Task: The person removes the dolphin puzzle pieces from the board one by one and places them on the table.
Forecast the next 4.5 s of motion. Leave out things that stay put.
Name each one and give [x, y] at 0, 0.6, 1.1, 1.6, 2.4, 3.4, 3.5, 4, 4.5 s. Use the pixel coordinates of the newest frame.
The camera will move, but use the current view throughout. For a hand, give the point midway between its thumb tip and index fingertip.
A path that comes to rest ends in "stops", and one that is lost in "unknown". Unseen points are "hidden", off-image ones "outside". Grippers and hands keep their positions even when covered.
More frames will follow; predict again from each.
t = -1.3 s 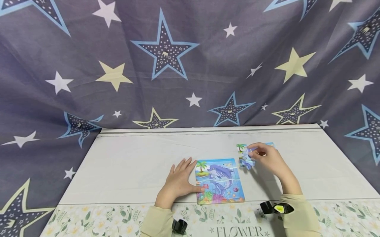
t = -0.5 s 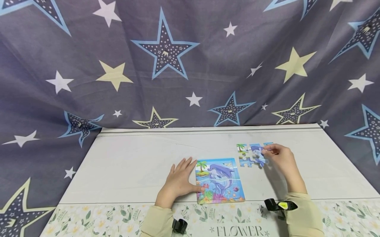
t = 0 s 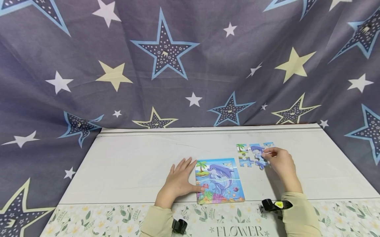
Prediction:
right hand: [259, 153] [259, 152] [249, 150] [233, 157] [223, 170] [222, 178] stops

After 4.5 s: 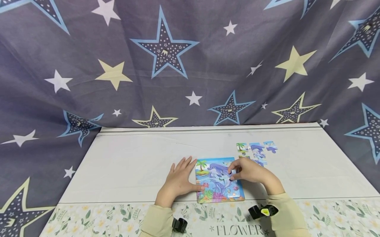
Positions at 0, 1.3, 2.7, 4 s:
blue puzzle piece with purple tab and waterline: [230, 176] [243, 164] [274, 155] [272, 157]
right hand: [224, 176] [239, 164] [270, 150] [267, 149]

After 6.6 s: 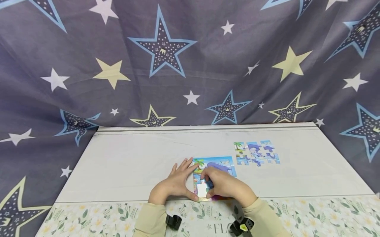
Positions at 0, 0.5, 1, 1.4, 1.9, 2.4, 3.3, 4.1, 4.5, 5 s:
puzzle piece with red fish and green seaweed: [208, 186] [206, 188] [207, 187] [227, 180] [240, 169] [245, 170] stops
right hand: [200, 187] [200, 182] [201, 180] [218, 171] [234, 161] [241, 164] [237, 164] [214, 179] [210, 187] [210, 188]

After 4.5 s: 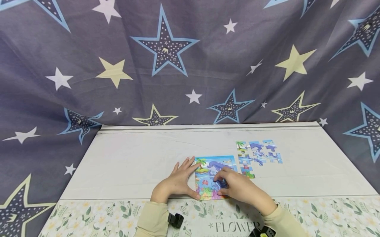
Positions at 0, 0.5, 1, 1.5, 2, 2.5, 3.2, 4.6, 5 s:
puzzle piece with dolphin tail and pink coral: [218, 189] [222, 185] [219, 189] [224, 183] [240, 172] [255, 167] [265, 170] stops
right hand: [212, 186] [212, 187] [213, 184] [220, 177] [237, 166] [250, 163] [261, 168] [256, 165] [247, 167]

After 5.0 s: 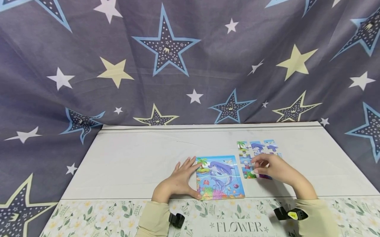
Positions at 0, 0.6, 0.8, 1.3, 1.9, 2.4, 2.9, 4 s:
blue corner puzzle piece with red shell: [236, 188] [236, 188] [236, 188] [235, 187] [235, 184] [234, 184] [244, 178] hidden
right hand: [248, 167] [235, 173] [231, 176] [226, 183] [227, 184] [229, 178] [239, 171] unknown

